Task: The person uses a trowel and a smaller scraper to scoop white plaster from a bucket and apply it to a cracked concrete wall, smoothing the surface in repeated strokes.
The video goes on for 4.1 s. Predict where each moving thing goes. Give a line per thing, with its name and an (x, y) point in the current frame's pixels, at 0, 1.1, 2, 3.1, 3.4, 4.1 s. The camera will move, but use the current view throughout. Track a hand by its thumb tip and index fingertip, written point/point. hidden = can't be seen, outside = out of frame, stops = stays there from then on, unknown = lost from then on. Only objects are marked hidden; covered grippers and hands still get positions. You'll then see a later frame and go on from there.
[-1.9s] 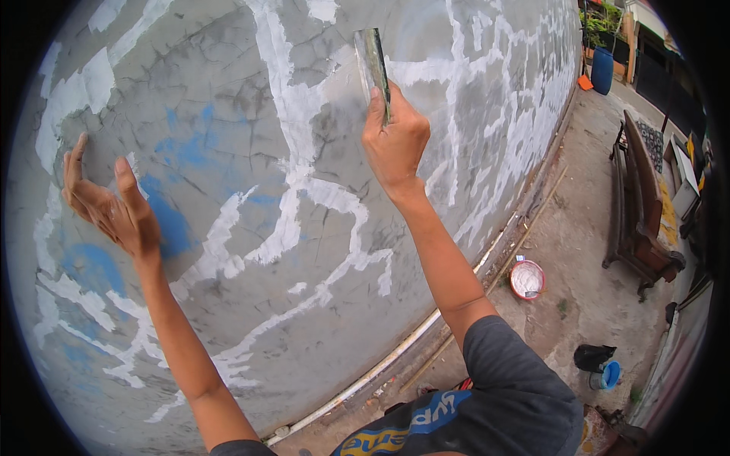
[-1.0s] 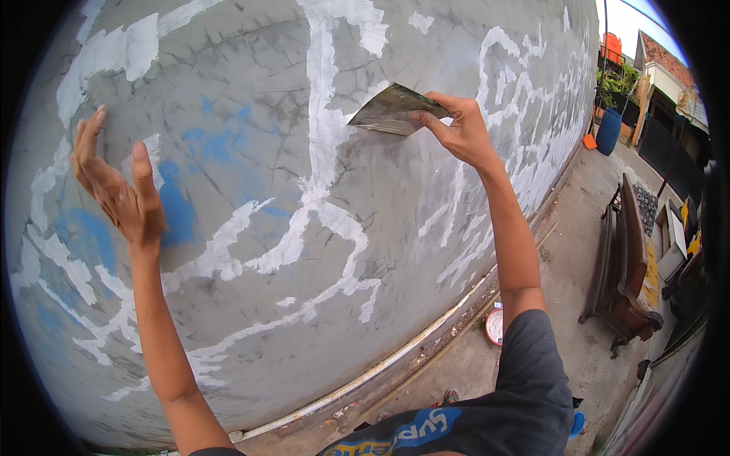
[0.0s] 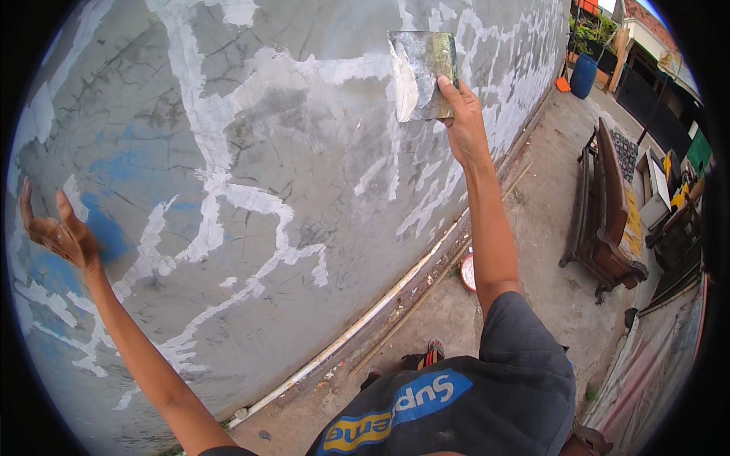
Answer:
wide rectangular metal trowel blade: (423, 75) (445, 306) (451, 301) (444, 282) (454, 279) (462, 268)
small scraper with wooden handle: hidden (491, 276) (495, 288) (480, 265) (482, 263) (486, 247)
left hand: (59, 188)/(32, 179) (449, 306)/(444, 311) (453, 300)/(449, 302) (443, 283)/(435, 287) (456, 278)/(441, 282) (457, 263)/(455, 264)
right hand: (442, 79)/(430, 74) (483, 305)/(486, 305) (498, 296)/(501, 298) (486, 282)/(483, 280) (484, 279)/(482, 277) (493, 266)/(490, 257)

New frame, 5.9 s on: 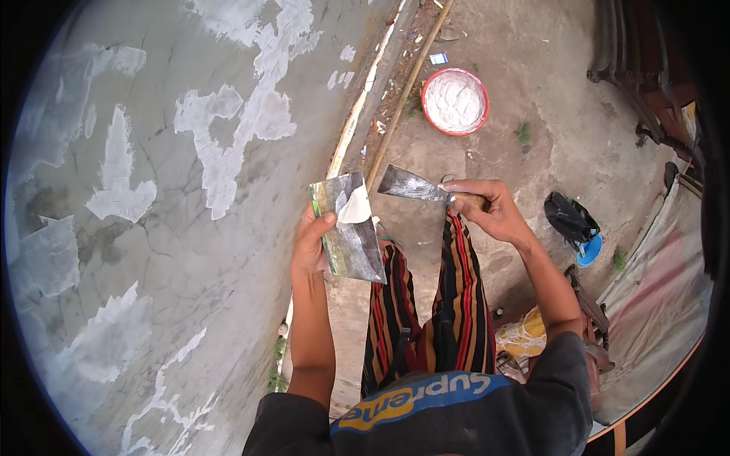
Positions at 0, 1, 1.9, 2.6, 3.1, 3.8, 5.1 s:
wide rectangular metal trowel blade: (348, 228) (340, 212) (324, 208) (341, 213) (347, 221) (351, 212) (297, 294)
small scraper with wooden handle: (430, 190) (420, 223) (411, 249) (434, 212) (421, 219) (434, 218) (245, 292)
left hand: (330, 210)/(337, 183) (324, 193)/(331, 179) (311, 194)/(323, 174) (319, 191)/(333, 184) (333, 198)/(345, 185) (330, 191)/(345, 185) (282, 325)/(283, 286)
right hand: (455, 206)/(441, 189) (458, 233)/(441, 214) (455, 258)/(436, 240) (473, 219)/(455, 210) (442, 221)/(432, 218) (451, 219)/(439, 218) (310, 336)/(305, 307)

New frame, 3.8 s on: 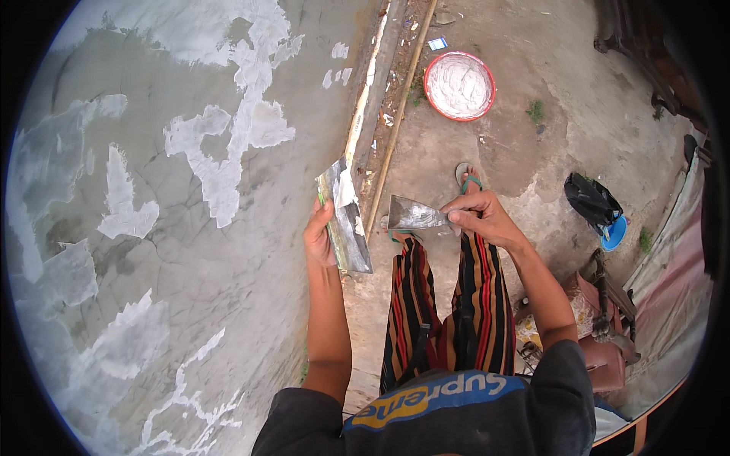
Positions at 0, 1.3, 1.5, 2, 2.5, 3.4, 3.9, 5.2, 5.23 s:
wide rectangular metal trowel blade: (343, 217) (286, 300) (247, 329) (208, 341) (107, 394) (98, 439) (101, 429) hidden hidden
small scraper with wooden handle: (431, 217) (245, 298) (234, 330) (214, 393) outside outside outside outside outside
left hand: (322, 198)/(336, 190) (277, 329)/(279, 291) (265, 354)/(255, 318) (230, 395)/(211, 392) (196, 453)/(191, 455) outside/(179, 455) outside/(180, 455) outside outside
right hand: (449, 217)/(438, 216) (303, 339)/(298, 311) (267, 359)/(257, 332) (229, 360)/(220, 344) (124, 408)/(117, 387) (118, 441)/(107, 429) (108, 430)/(103, 421) unknown

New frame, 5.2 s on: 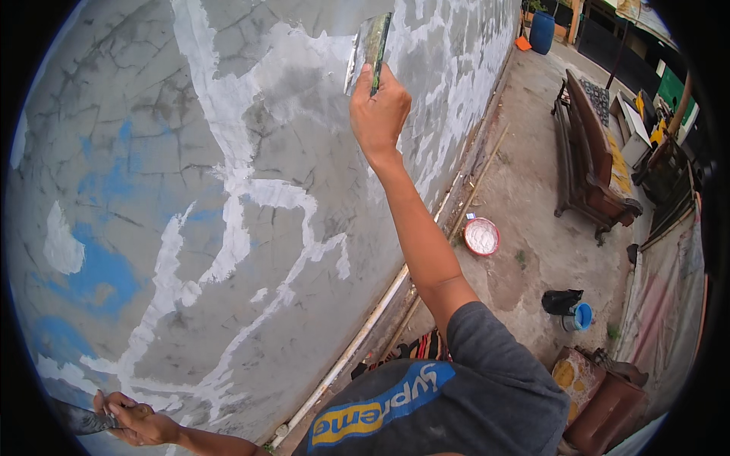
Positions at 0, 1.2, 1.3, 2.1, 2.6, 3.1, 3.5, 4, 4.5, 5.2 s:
wide rectangular metal trowel blade: (368, 54) (365, 69) (333, 96) (379, 64) (372, 123) (371, 115) (363, 67) (428, 68) (396, 65) (390, 52)
small scraper with wooden handle: (96, 421) (101, 423) (97, 419) (109, 422) (136, 452) outside outside (123, 430) outside (135, 449)
left hand: (107, 403)/(96, 386) (117, 410)/(103, 393) (112, 405)/(98, 387) (126, 406)/(111, 389) (158, 430)/(140, 413) outside outside/(157, 442) (146, 414)/(133, 398) (148, 439)/(154, 428) (158, 426)/(148, 426)
right hand: (367, 70)/(364, 83) (369, 92)/(368, 73) (350, 121)/(342, 103) (412, 77)/(390, 56) (401, 117)/(371, 112) (402, 112)/(373, 102) (364, 99)/(368, 64) (428, 83)/(430, 74) (395, 82)/(393, 77) (390, 73)/(392, 51)

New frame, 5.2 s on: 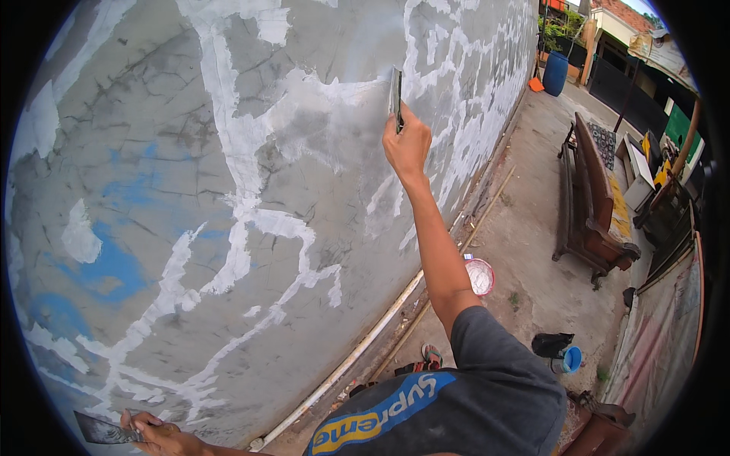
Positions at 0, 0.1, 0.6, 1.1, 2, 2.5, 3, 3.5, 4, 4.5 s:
wide rectangular metal trowel blade: (395, 98) (377, 100) (374, 81) (425, 120) (366, 79) (406, 99) (398, 103) (362, 93) (355, 106) (375, 74)
small scraper with wooden handle: (113, 432) (112, 439) (106, 430) (99, 415) hidden hidden hidden hidden hidden hidden
left hand: (139, 416)/(129, 414) (135, 416)/(126, 419) (131, 416)/(121, 414) (130, 399)/(123, 400) (111, 429)/(107, 416) (112, 432)/(108, 422) (108, 419)/(106, 416) (114, 421)/(111, 419) (117, 419)/(115, 418) (131, 424)/(131, 429)
right hand: (393, 119)/(397, 97) (376, 121)/(378, 96) (363, 110)/(377, 82) (427, 125)/(426, 117) (364, 95)/(370, 80) (403, 111)/(403, 106) (396, 123)/(397, 115) (378, 117)/(379, 95) (375, 131)/(367, 109) (397, 102)/(385, 79)

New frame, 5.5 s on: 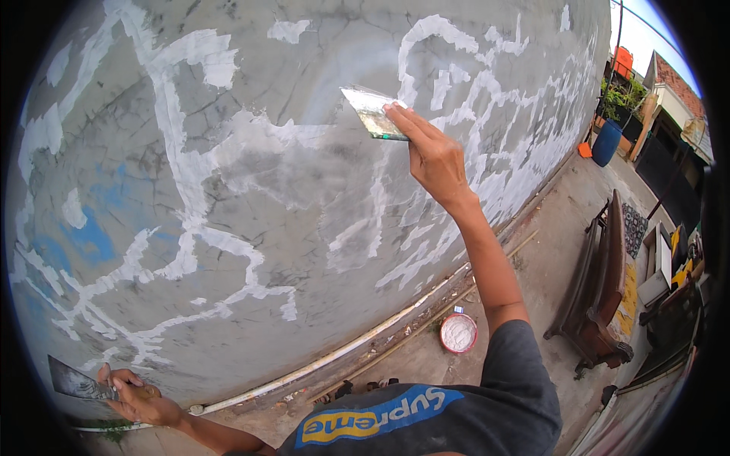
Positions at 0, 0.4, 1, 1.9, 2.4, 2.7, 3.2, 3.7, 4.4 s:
wide rectangular metal trowel blade: (375, 114) (365, 159) (357, 111) (372, 53) (417, 62) (393, 60) (327, 149) (363, 249) (377, 295)
small scraper with wooden handle: (89, 386) (100, 413) (107, 408) (111, 389) (102, 349) (94, 354) (111, 287) (338, 293) (338, 332)
left hand: (109, 378)/(102, 361) (123, 401)/(114, 383) (128, 400)/(131, 388) (130, 387)/(129, 368) (124, 348)/(120, 331) (114, 349)/(111, 333) (133, 301)/(132, 285) (327, 301)/(344, 293) (327, 321)/(352, 304)
right hand: (409, 140)/(384, 114) (404, 168)/(375, 145) (385, 127)/(364, 102) (392, 97)/(378, 61) (415, 93)/(412, 70) (388, 86)/(387, 57) (354, 172)/(342, 151) (360, 262)/(357, 240) (378, 306)/(371, 296)

